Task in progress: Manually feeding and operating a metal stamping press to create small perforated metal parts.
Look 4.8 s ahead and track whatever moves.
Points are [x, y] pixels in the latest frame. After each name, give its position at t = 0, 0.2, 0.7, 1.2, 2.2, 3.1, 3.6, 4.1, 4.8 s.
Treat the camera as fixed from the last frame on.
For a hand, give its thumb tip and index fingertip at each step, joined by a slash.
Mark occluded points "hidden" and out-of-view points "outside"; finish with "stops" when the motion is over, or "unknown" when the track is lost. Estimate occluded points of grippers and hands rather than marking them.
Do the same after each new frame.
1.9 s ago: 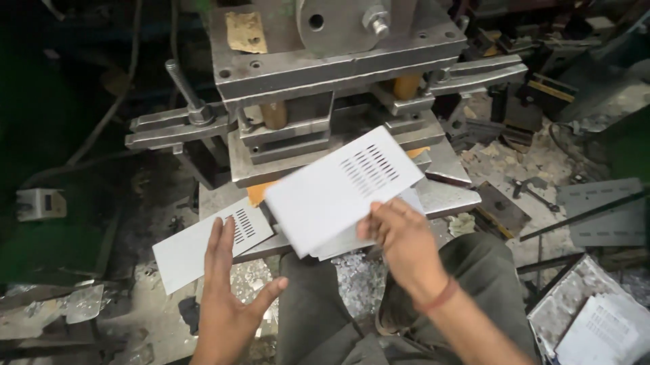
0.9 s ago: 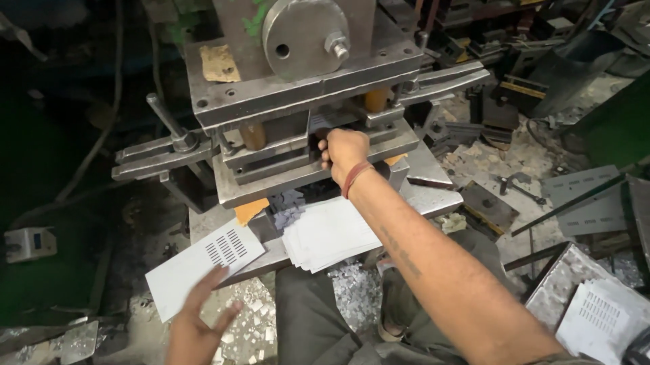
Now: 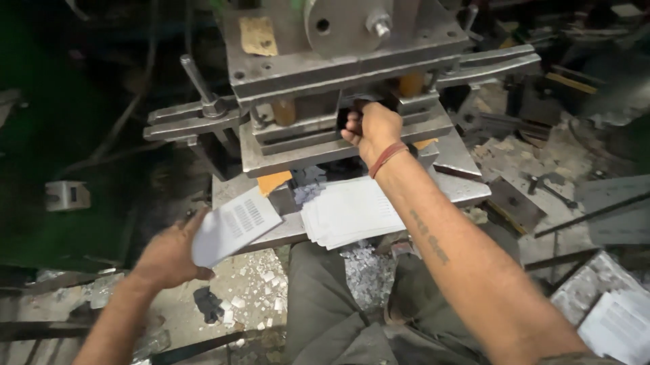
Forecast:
slotted metal plate: [353, 99] [347, 136] [361, 204] [361, 204] [361, 204] hidden hidden hidden hidden
slotted metal plate: [229, 229] [218, 230] [294, 238] [357, 123] [351, 96] [363, 183] [358, 196] [353, 209] [353, 209]
slotted metal plate: hidden hidden [215, 234] [215, 234] [227, 230] [204, 263] [358, 199] [354, 97] [350, 98]
slotted metal plate: hidden hidden hidden hidden hidden [217, 232] [217, 232] [217, 232] [229, 228]
left hand: [213, 277]/[203, 209] [194, 278]/[186, 201] [280, 302]/[251, 225] [296, 268]/[252, 209] [211, 280]/[198, 213] [213, 324]/[177, 258] [350, 274]/[303, 191] [295, 287]/[256, 232] [217, 275]/[199, 209]
right hand: [369, 109]/[355, 114] [376, 149]/[369, 152] [347, 260]/[341, 253] [378, 131]/[371, 133] [359, 115]/[351, 114] [396, 204]/[390, 208] [378, 220]/[369, 222] [365, 121]/[356, 115] [361, 118]/[351, 114]

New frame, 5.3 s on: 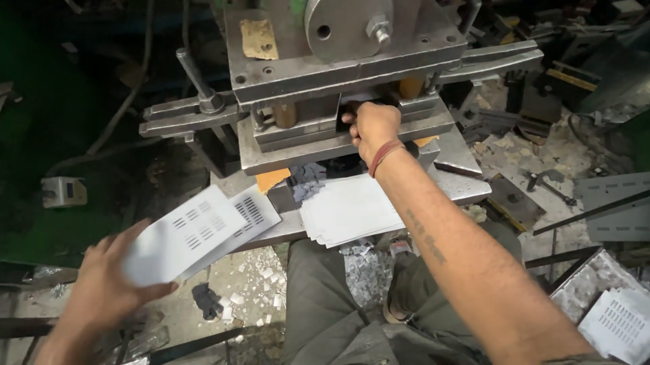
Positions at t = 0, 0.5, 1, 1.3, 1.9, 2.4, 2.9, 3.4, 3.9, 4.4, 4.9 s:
slotted metal plate: [353, 99] [351, 145] [354, 186] [356, 211] [356, 211] [356, 211] [356, 211] hidden hidden hidden hidden
slotted metal plate: [183, 238] [209, 267] [360, 206] [367, 129] [357, 98] [360, 99] [352, 136] [367, 211] stops
slotted metal plate: [249, 218] [249, 218] [249, 218] [249, 218] [249, 218] [232, 229] [226, 232] [282, 244] [364, 128] [361, 94] [357, 94]
slotted metal plate: hidden hidden hidden hidden hidden hidden hidden [216, 235] [216, 235] [216, 235] [230, 229]
left hand: [172, 296]/[146, 226] [216, 330]/[175, 265] [340, 267]/[309, 188] [301, 255]/[259, 195] [262, 277]/[239, 230] [213, 280]/[205, 210] [211, 282]/[191, 215] [278, 307]/[240, 230] [317, 276]/[259, 206] [284, 289]/[241, 235] [211, 279]/[191, 214]
right hand: [362, 113]/[353, 109] [382, 158]/[372, 156] [374, 239]/[364, 233] [387, 141]/[373, 141] [368, 117]/[358, 112] [369, 115]/[357, 111] [382, 142]/[373, 146] [353, 264]/[351, 268] [391, 138]/[381, 137] [371, 114]/[360, 110] [368, 115]/[359, 111]

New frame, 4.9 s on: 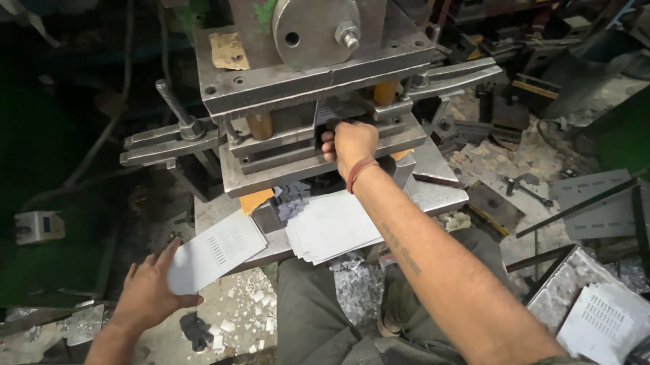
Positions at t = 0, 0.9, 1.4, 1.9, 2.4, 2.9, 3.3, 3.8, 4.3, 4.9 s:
slotted metal plate: [328, 114] [332, 168] [334, 198] [336, 230] [336, 230] [336, 230] [336, 230] [336, 230] hidden hidden
slotted metal plate: [213, 253] [191, 281] [334, 213] [335, 115] [333, 114] [324, 116] [329, 119] [334, 183] [341, 230] [341, 230]
slotted metal plate: hidden hidden [202, 261] [202, 261] [202, 261] [217, 252] [215, 254] [209, 258] [260, 269] [338, 122]
left hand: [198, 306]/[174, 241] [202, 343]/[159, 283] [325, 271]/[285, 197] [289, 289]/[248, 236] [270, 303]/[235, 253] [209, 295]/[188, 238] [202, 305]/[184, 240] [197, 308]/[170, 243] [250, 338]/[214, 279] [281, 311]/[229, 259]
right hand: [342, 132]/[333, 128] [366, 186]/[358, 186] [363, 235]/[353, 237] [349, 133]/[342, 129] [346, 132]/[339, 128] [343, 129]/[333, 132] [347, 131]/[337, 125] [375, 199]/[364, 198] [318, 296]/[310, 283] [350, 135]/[342, 132]

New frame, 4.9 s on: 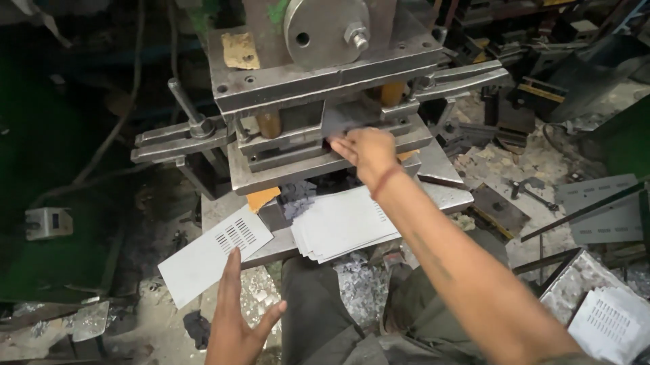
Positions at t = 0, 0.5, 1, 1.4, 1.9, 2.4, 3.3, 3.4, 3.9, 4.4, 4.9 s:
slotted metal plate: [343, 120] [338, 112] [336, 115] [341, 117] [344, 222] [344, 222] [344, 222] [344, 222] [344, 222] [344, 222] hidden
slotted metal plate: [211, 254] [211, 254] [218, 249] [187, 290] [296, 249] [346, 152] [338, 111] [338, 112] [338, 116] [337, 147] [362, 215]
left hand: [285, 304]/[235, 252] [253, 306]/[214, 256] [201, 300]/[184, 232] [198, 350]/[154, 289] [294, 312]/[251, 243] [323, 275]/[282, 220] [328, 330]/[316, 286] [333, 330]/[324, 287] [343, 331]/[333, 288] [308, 271]/[296, 255] [291, 249]/[315, 247]
right hand: [355, 133]/[347, 130] [348, 129]/[339, 127] [348, 131]/[338, 129] [351, 128]/[340, 127] [378, 247]/[374, 259] [372, 162]/[363, 163] [350, 129]/[339, 126] [349, 130]/[339, 126] [346, 128]/[337, 125] [367, 153]/[355, 154] [394, 251]/[395, 264]

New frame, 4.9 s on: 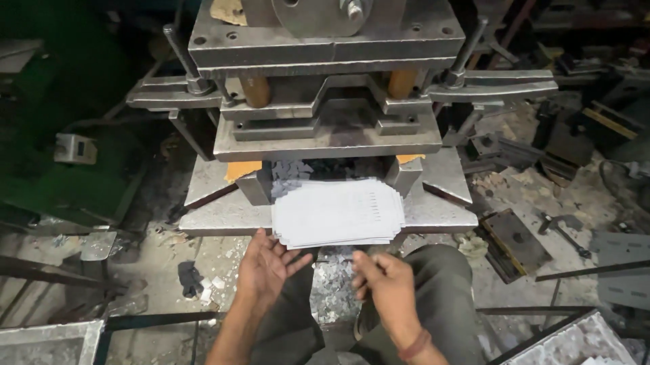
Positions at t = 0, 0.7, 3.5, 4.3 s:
stack of notched metal plates: [338, 215] [332, 220] [440, 231] [464, 169]
left hand: [258, 228]/[285, 232] [291, 247]/[283, 244] [410, 269]/[389, 220] [423, 222]/[400, 181]
right hand: [360, 258]/[358, 271] [435, 223]/[391, 231] [485, 249]/[493, 230] [494, 200]/[487, 146]

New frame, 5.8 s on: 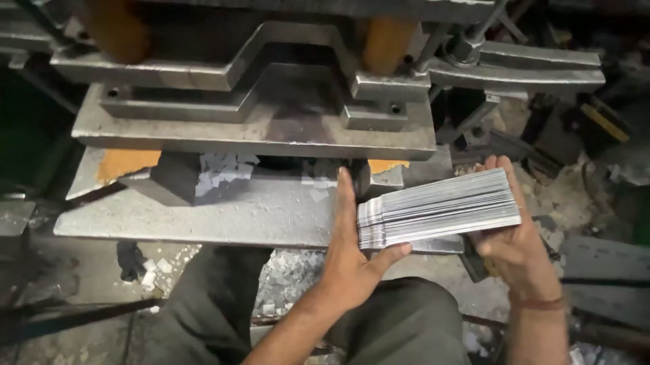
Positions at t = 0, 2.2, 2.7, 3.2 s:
stack of notched metal plates: [437, 209] hidden hidden [182, 315]
left hand: [408, 246]/[345, 175] [421, 246]/[411, 194] [351, 235]/[377, 217] [137, 326]/[146, 296]

